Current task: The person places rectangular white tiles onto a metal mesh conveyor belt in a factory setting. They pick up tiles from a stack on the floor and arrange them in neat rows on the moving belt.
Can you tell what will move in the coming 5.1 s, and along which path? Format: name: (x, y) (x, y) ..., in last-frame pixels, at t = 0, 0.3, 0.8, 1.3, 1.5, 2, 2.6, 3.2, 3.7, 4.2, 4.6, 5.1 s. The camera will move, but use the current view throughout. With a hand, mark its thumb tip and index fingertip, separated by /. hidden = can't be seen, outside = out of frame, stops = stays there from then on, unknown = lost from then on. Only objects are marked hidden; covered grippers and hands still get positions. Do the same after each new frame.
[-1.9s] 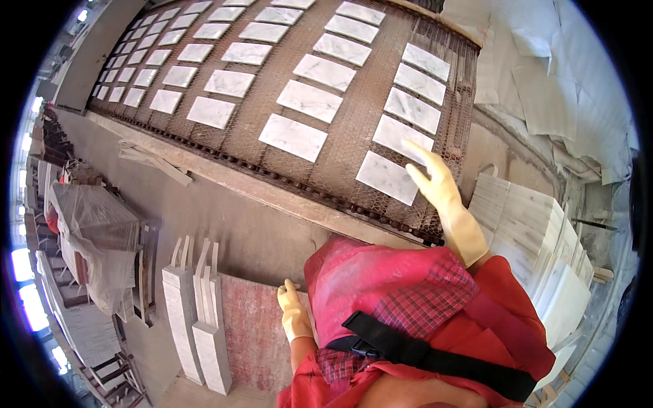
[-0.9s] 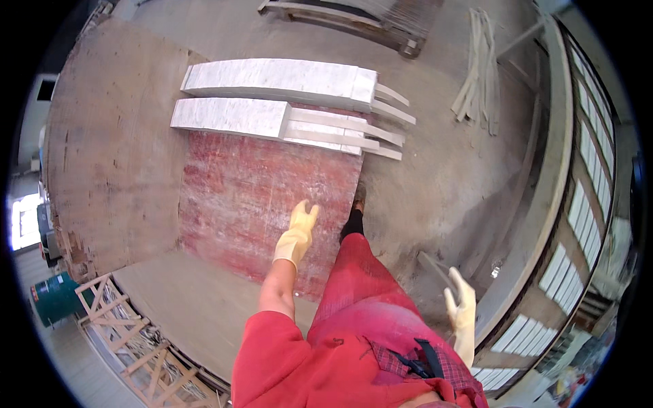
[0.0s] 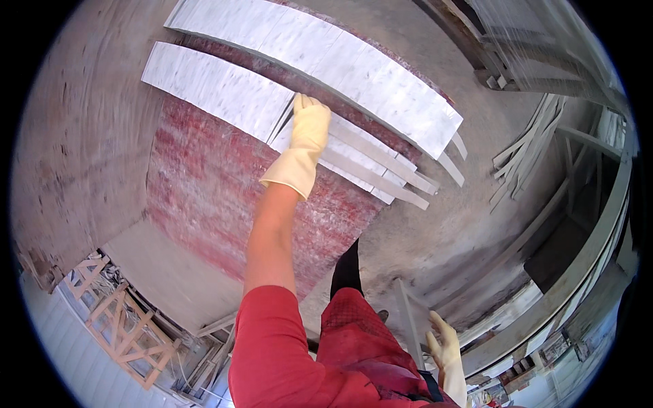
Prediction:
stack of white marble tiles: (287, 122) (303, 138) (318, 145) (407, 335) (413, 368) (413, 401) outside outside outside outside stops
left hand: (317, 119)/(318, 105) (325, 137)/(319, 105) (327, 166)/(308, 140) (408, 337)/(412, 314) (412, 364)/(418, 337) (413, 390)/(421, 374) (387, 405)/(396, 386) outside/(428, 400) outside/(402, 404) (406, 406)/(392, 401) stops
right hand: (426, 335)/(433, 314) (422, 338)/(427, 315) (414, 347)/(422, 328) (404, 366)/(427, 348) (410, 386)/(430, 357) outside/(423, 389) outside/(406, 398) outside outside outside/(402, 407) outside/(401, 407) (387, 407)/outside

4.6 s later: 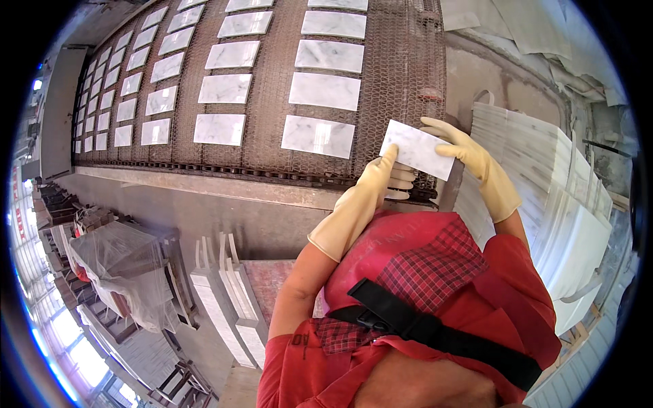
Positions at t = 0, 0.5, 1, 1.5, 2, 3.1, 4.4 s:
white marble tile: hidden hidden (420, 105) outside outside outside outside
left hand: (393, 144)/(408, 168) (403, 145)/(411, 168) (304, 208)/(326, 205) (324, 273)/(322, 278) (320, 264)/(322, 268) (314, 255)/(313, 251) (322, 269)/(320, 268)
right hand: (437, 150)/(425, 121) (420, 171)/(417, 123) (427, 134)/(420, 83) outside outside (412, 167)/(408, 118) (431, 17)/outside

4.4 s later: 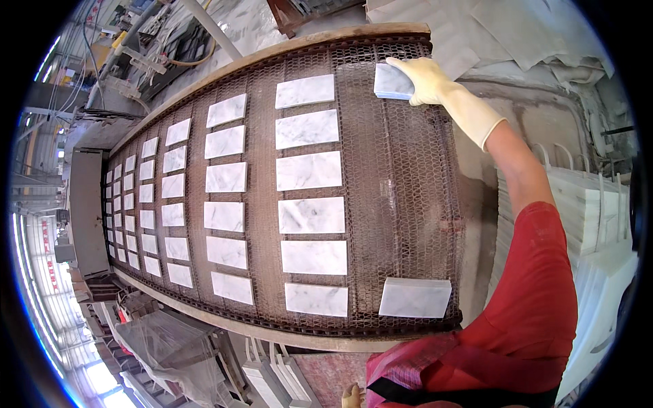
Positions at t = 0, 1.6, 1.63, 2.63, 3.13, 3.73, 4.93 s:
stack of white marble tiles: (415, 298) (415, 298) (415, 298) (415, 298) (404, 279) (410, 276) (400, 273)
white marble tile: hidden hidden hidden hidden hidden (404, 205) (413, 224)
left hand: (354, 374)/(355, 371) (365, 375)/(365, 371) (365, 374)/(365, 371) (369, 365)/(367, 359) (372, 357)/(371, 350) (377, 362)/(376, 356) (383, 361)/(382, 353)
right hand: (416, 102)/(390, 60) (421, 141)/(392, 99) (420, 146)/(391, 104) (430, 302)/(416, 270) (419, 297)/(402, 258) (424, 215)/(401, 177) (417, 294)/(404, 259)

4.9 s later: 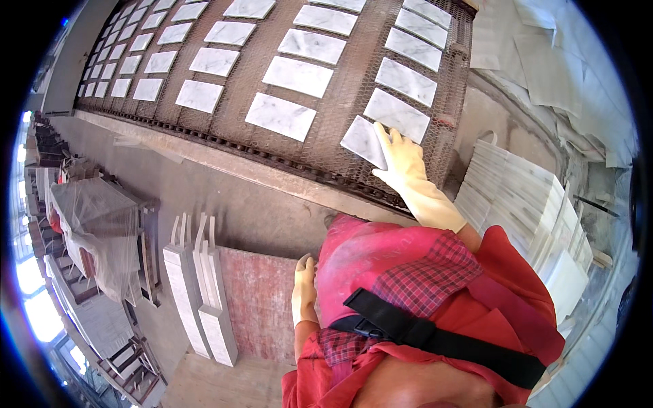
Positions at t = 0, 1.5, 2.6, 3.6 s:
stack of white marble tiles: (367, 143) (375, 156) (364, 153) (379, 154)
right hand: (378, 171)/(379, 123) (402, 139)/(395, 103) (376, 172)/(367, 130) (413, 146)/(425, 109)

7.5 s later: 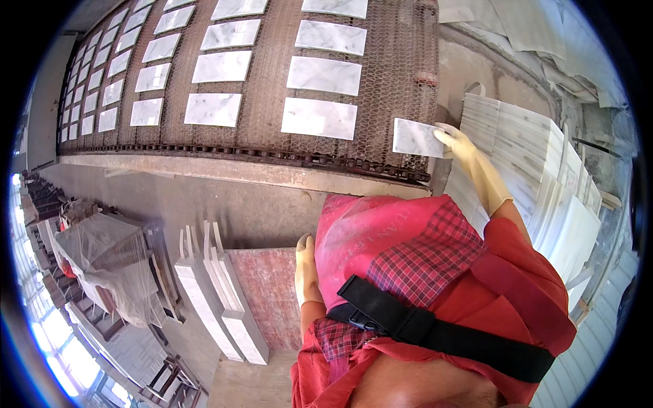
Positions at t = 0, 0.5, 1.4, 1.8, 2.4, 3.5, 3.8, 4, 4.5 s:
white marble tile: (420, 138) (416, 139) (287, 104) stops
right hand: (434, 130)/(438, 121) (430, 135)/(433, 125) (345, 102)/(329, 88) (200, 217)/(187, 210) (214, 255)/(211, 247) (219, 244)/(222, 232) (227, 224)/(231, 211) (220, 234)/(224, 221) (220, 219)/(223, 209)

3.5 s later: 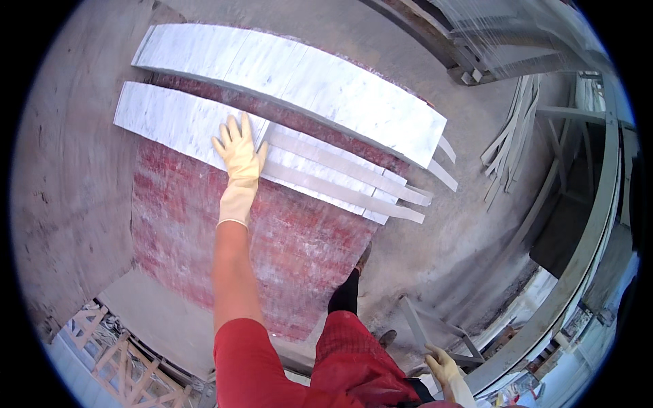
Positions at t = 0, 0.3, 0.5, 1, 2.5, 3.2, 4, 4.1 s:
stack of white marble tiles: (257, 138) (243, 140) (247, 155) (261, 152) outside outside outside outside
left hand: (265, 144)/(248, 111) (262, 130)/(261, 118) (270, 140)/(271, 127) (273, 175)/(250, 148) outside (441, 390)/(437, 375) (398, 395)/(392, 380) (395, 393)/(388, 377)
right hand: (426, 357)/(428, 345) (429, 358)/(430, 348) (430, 354)/(431, 342) (436, 344)/(436, 334) outside outside outside outside

